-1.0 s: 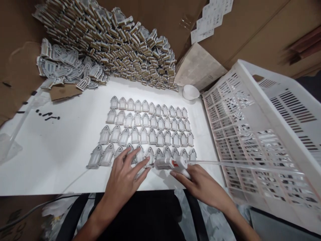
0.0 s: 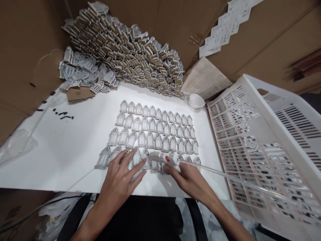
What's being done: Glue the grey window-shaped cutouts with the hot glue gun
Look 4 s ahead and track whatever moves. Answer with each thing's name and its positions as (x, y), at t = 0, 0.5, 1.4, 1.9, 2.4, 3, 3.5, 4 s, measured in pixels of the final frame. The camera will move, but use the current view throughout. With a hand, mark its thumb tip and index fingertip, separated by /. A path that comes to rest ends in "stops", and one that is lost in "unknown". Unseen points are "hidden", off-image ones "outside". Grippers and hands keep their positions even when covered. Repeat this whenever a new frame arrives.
white hot glue gun: (165, 158) (162, 154) (168, 163) (163, 170) (156, 162) (152, 159) (159, 163) (158, 167)
left hand: (140, 169)/(145, 160) (139, 169)/(145, 160) (139, 169)/(145, 160) (137, 170)/(142, 159) (128, 175)/(136, 165) stops
right hand: (165, 165)/(172, 176) (162, 161)/(175, 171) (167, 170)/(181, 182) (166, 176)/(174, 181) (154, 169)/(170, 181) (152, 165)/(167, 175) (159, 171)/(174, 184) (156, 175)/(169, 186)

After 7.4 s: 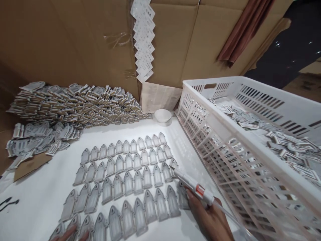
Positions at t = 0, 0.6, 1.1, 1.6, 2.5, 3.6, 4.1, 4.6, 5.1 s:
white hot glue gun: (195, 187) (173, 213) outside (144, 232) (134, 235) (162, 204) (163, 202) (173, 206) (162, 210)
grey window-shaped cutout: (87, 229) (87, 229) (87, 229) (87, 229) (87, 234) (125, 200) (131, 196) (127, 188) (127, 193)

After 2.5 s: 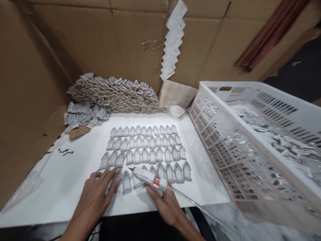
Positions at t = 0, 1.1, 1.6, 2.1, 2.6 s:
white hot glue gun: (151, 179) (172, 166) (173, 166) (180, 169) (172, 170)
grey window-shaped cutout: (118, 177) (147, 157) (150, 156) (147, 153) (147, 156)
left hand: (117, 180)/(119, 169) (150, 158)/(144, 154) (153, 158)/(147, 155) (149, 152)/(143, 151) (150, 155)/(144, 153)
right hand: (149, 187)/(143, 181) (170, 172)/(166, 176) (172, 171)/(168, 175) (178, 174)/(174, 176) (171, 175)/(165, 176)

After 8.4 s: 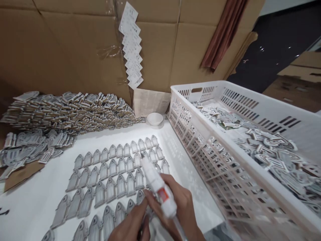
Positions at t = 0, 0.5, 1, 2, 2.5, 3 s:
white hot glue gun: (159, 187) (161, 208) (164, 233) outside outside outside
grey window-shaped cutout: hidden hidden (107, 238) outside outside outside

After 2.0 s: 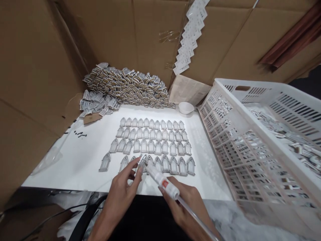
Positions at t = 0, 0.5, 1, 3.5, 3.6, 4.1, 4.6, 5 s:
white hot glue gun: (161, 180) (164, 182) (162, 182) (161, 174) (161, 172) (146, 176) (145, 180) (144, 182)
grey window-shaped cutout: (105, 162) (105, 162) (105, 162) (122, 164) (121, 164) (122, 162) (116, 164) (114, 166)
left hand: (143, 170)/(140, 159) (138, 164)/(135, 160) (139, 164)/(136, 160) (120, 162)/(120, 160) (120, 163)/(120, 161) (121, 165)/(121, 161) (116, 164)/(117, 163) (115, 166)/(115, 164)
right hand: (164, 189)/(164, 195) (163, 188)/(162, 194) (161, 188)/(161, 198) (153, 183)/(157, 175) (151, 181)/(156, 174) (142, 182)/(144, 184) (140, 185)/(147, 195) (139, 189)/(145, 200)

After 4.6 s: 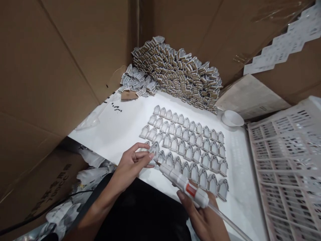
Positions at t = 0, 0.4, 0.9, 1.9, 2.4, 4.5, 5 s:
white hot glue gun: (184, 185) (181, 185) (161, 192) (261, 188) (270, 193) (267, 197) (266, 198)
grey window-shaped cutout: (153, 153) (152, 154) (150, 153) (138, 141) stops
grey window-shaped cutout: (215, 164) (215, 164) (215, 164) (215, 164) (219, 157) (222, 160) (218, 160)
left hand: (155, 153)/(151, 150) (154, 155)/(149, 151) (149, 151)/(144, 148) (142, 136)/(138, 136) (224, 160)/(218, 156) (230, 154)/(224, 153) (229, 162)/(220, 157)
right hand: (181, 190)/(181, 200) (177, 192)/(177, 203) (178, 204)/(169, 179) (256, 190)/(244, 183) (266, 195)/(250, 185) (265, 198)/(248, 188) (265, 199)/(247, 188)

